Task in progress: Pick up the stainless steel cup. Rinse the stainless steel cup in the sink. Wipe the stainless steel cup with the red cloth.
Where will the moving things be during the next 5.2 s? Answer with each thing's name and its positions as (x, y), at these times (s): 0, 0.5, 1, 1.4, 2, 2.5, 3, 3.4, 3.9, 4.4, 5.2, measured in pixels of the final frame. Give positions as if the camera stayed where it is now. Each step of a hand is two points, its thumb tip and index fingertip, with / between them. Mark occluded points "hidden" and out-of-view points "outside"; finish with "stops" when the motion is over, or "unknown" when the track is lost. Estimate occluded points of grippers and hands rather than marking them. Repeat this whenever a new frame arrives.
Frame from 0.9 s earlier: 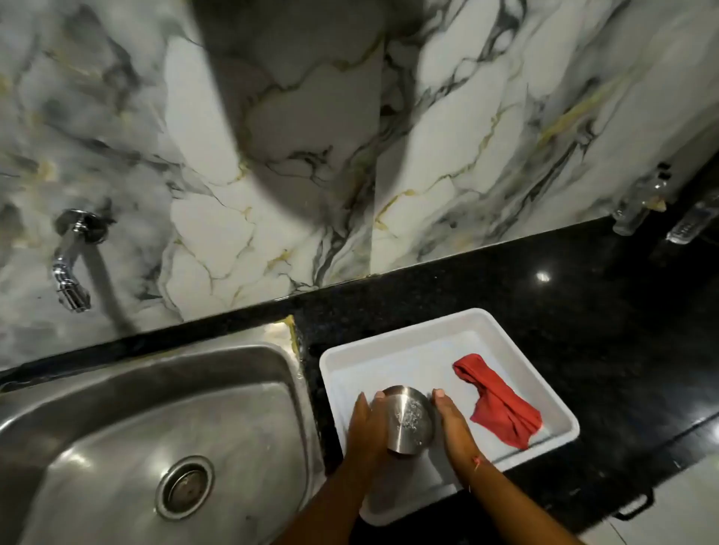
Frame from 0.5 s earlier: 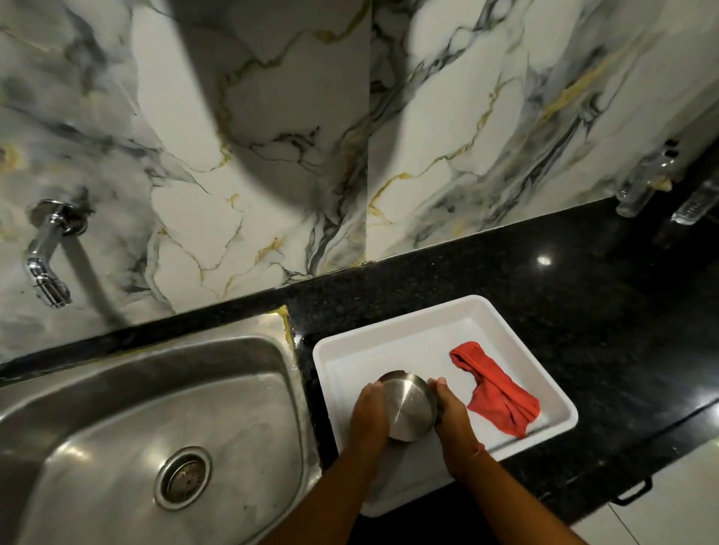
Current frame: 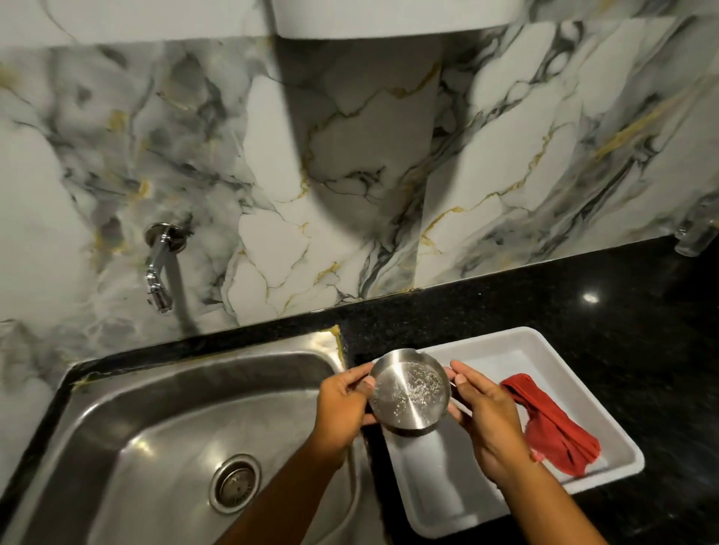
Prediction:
stainless steel cup: (409, 391) (289, 404) (224, 360) (181, 349) (174, 350) (182, 344) (191, 332) (190, 374) (207, 424) (240, 397) (338, 443)
left hand: (369, 380)/(374, 365) (255, 389)/(265, 376) (162, 291)/(156, 292) (165, 285)/(158, 299) (170, 290)/(163, 292) (169, 289)/(165, 289) (170, 291)/(157, 274) (180, 287)/(147, 254) (181, 287)/(159, 244) (186, 376)/(175, 358) (308, 413)/(351, 411)
right hand: (456, 381)/(449, 366) (315, 371)/(284, 381) (239, 332)/(210, 345) (202, 318)/(166, 330) (188, 318)/(157, 332) (191, 314)/(165, 330) (195, 300)/(173, 317) (177, 350)/(175, 347) (191, 457)/(183, 417) (263, 361)/(237, 375) (415, 398)/(429, 368)

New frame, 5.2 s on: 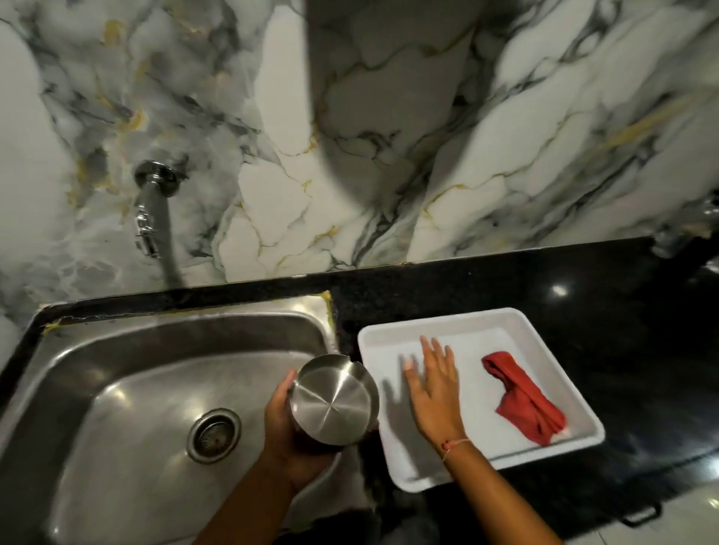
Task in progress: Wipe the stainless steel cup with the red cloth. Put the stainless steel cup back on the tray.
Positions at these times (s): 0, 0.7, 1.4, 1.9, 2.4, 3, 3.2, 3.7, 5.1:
stainless steel cup: (334, 401) (366, 398) (345, 421) (333, 415) (331, 403) (314, 397) (325, 390) (335, 381) (439, 396)
red cloth: (525, 398) (478, 383) (365, 440) (394, 473) (343, 394) (378, 454) (398, 430) (389, 468) (532, 396)
left hand: (306, 371)/(348, 373) (337, 365)/(374, 368) (326, 380)/(358, 376) (316, 378)/(350, 372) (320, 358)/(335, 364) (293, 364)/(320, 379) (309, 366)/(324, 371) (307, 370)/(318, 370) (400, 358)/(414, 381)
right hand: (409, 365)/(424, 338) (474, 356)/(473, 344) (381, 445)/(344, 439) (359, 442)/(356, 432) (350, 420)/(331, 380) (372, 433)/(365, 396) (388, 381)/(381, 353) (384, 425)/(381, 398) (477, 366)/(447, 385)

